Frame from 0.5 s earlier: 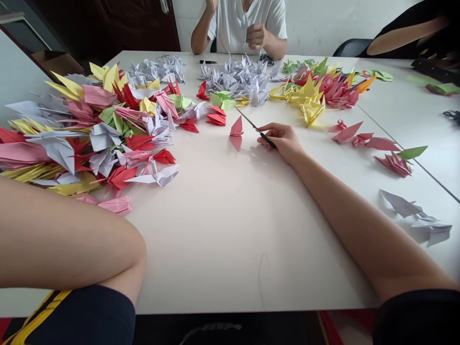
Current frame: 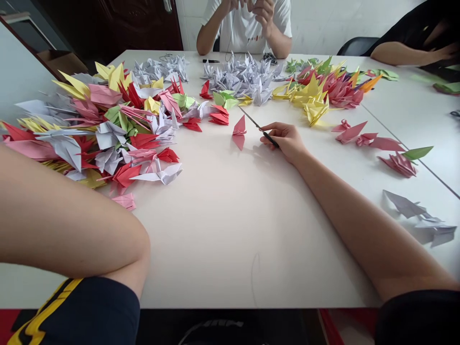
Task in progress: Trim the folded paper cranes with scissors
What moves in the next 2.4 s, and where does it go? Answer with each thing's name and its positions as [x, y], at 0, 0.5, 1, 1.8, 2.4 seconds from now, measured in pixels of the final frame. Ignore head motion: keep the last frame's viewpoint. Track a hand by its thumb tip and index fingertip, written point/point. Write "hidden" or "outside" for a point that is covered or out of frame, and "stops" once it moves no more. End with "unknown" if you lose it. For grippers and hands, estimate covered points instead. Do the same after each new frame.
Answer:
black-handled scissors: [261, 129] [261, 129] [271, 121] [262, 147] [261, 145]
right hand: [258, 138]/[261, 131] [259, 138]/[260, 131] [267, 129]/[266, 124] [258, 154]/[258, 145] [259, 153]/[258, 148]

